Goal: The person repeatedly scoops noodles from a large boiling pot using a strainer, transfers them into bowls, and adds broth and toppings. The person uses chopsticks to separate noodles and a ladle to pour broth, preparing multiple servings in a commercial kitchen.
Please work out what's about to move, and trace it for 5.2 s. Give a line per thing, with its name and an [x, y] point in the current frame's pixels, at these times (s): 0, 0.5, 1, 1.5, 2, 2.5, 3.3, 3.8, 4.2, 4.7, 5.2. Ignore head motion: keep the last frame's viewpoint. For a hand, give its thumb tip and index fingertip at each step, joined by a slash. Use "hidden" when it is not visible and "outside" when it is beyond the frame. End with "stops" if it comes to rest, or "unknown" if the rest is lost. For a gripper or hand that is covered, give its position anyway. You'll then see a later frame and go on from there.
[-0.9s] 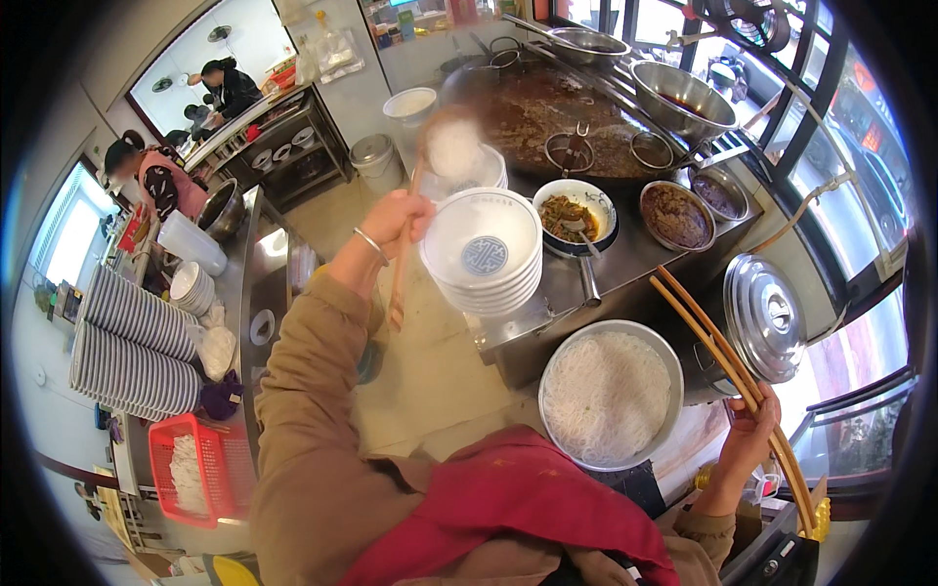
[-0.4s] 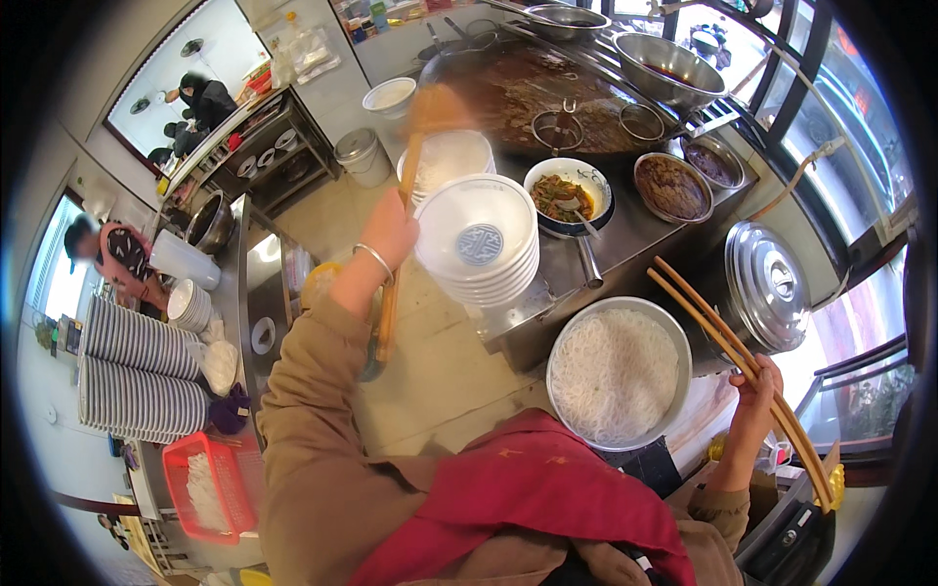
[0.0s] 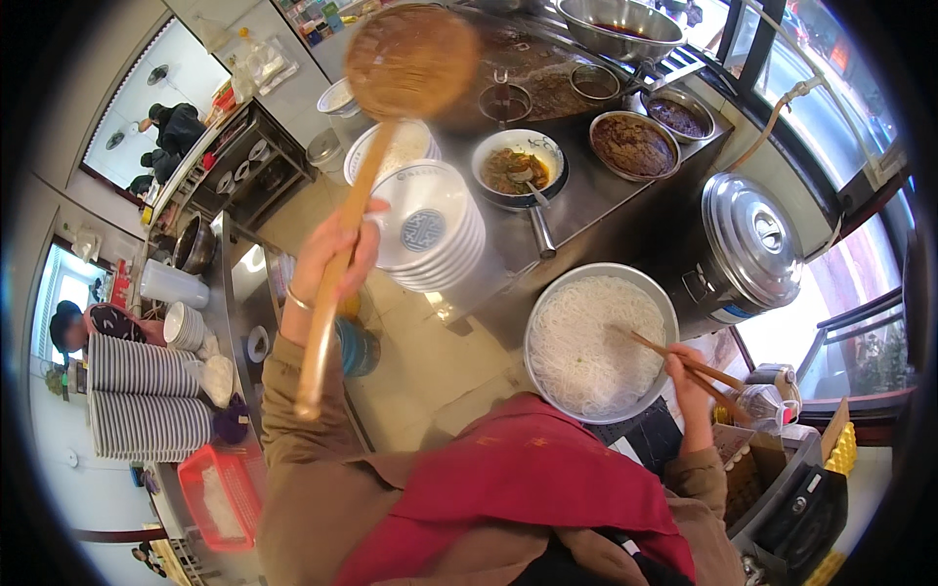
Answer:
wooden-handled noodle strainer: [383, 139] [606, 351] [541, 344] hidden hidden hidden hidden hidden hidden hidden hidden
pair of long wooden chopsticks: [686, 366] [629, 382] [570, 388] hidden hidden hidden hidden hidden hidden hidden hidden
purple cloth: [230, 423] [230, 423] [230, 423] [230, 423] [230, 423] [230, 423] [230, 423] [230, 423] [242, 422] [230, 289] [298, 159]
left hand: [359, 229]/[388, 211] [582, 367]/[578, 377] [443, 380]/[456, 370] [371, 348]/[379, 338] [366, 295]/[374, 289] [362, 289]/[372, 283] [327, 289]/[335, 287] [248, 404]/[246, 407] [248, 435]/[242, 443] [230, 311]/[243, 297] [268, 165]/[291, 162]
right hand: [671, 359]/[670, 352] [654, 385]/[656, 374] [514, 115]/[513, 112] [427, 112]/[439, 125] [446, 131]/[459, 136] [412, 69]/[428, 78] [398, 116]/[406, 106] [251, 227]/[251, 226] [243, 315]/[247, 318] [242, 279]/[248, 284] [343, 162]/[324, 163]

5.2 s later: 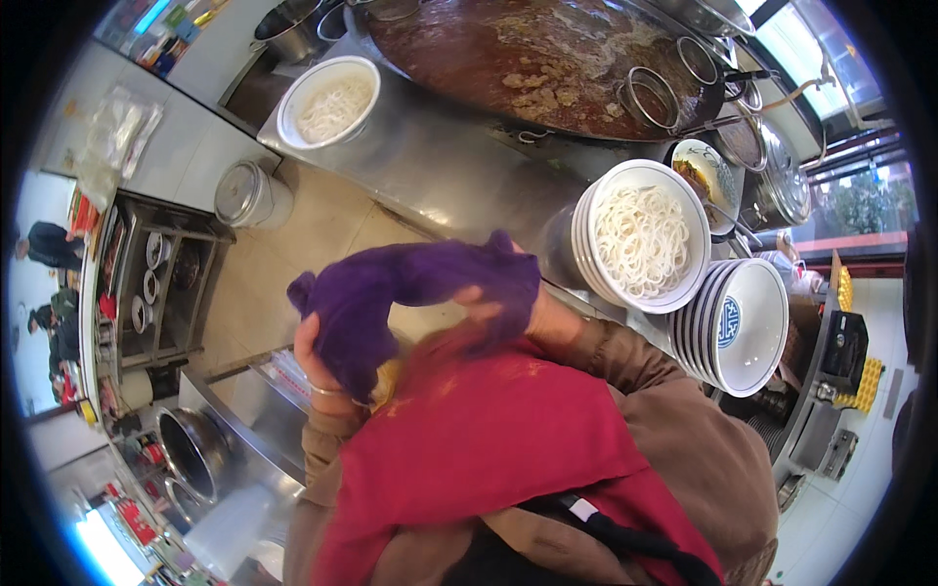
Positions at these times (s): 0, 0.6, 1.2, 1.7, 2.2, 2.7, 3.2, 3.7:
purple cloth: [415, 281] [466, 159] [455, 153] [458, 163] [467, 166] [490, 168] [501, 193] [493, 195]
left hand: [310, 317]/[347, 280] [425, 159]/[452, 167] [433, 152]/[461, 162] [438, 161]/[456, 169] [455, 164]/[467, 177] [455, 173]/[470, 167] [497, 190]/[508, 182] [503, 149]/[517, 154]
right hand: [488, 240]/[453, 257] [550, 182]/[562, 177] [540, 164]/[551, 155] [517, 149]/[556, 147] [535, 148]/[558, 150] [537, 198]/[548, 189] [519, 233]/[534, 216] [493, 223]/[523, 202]

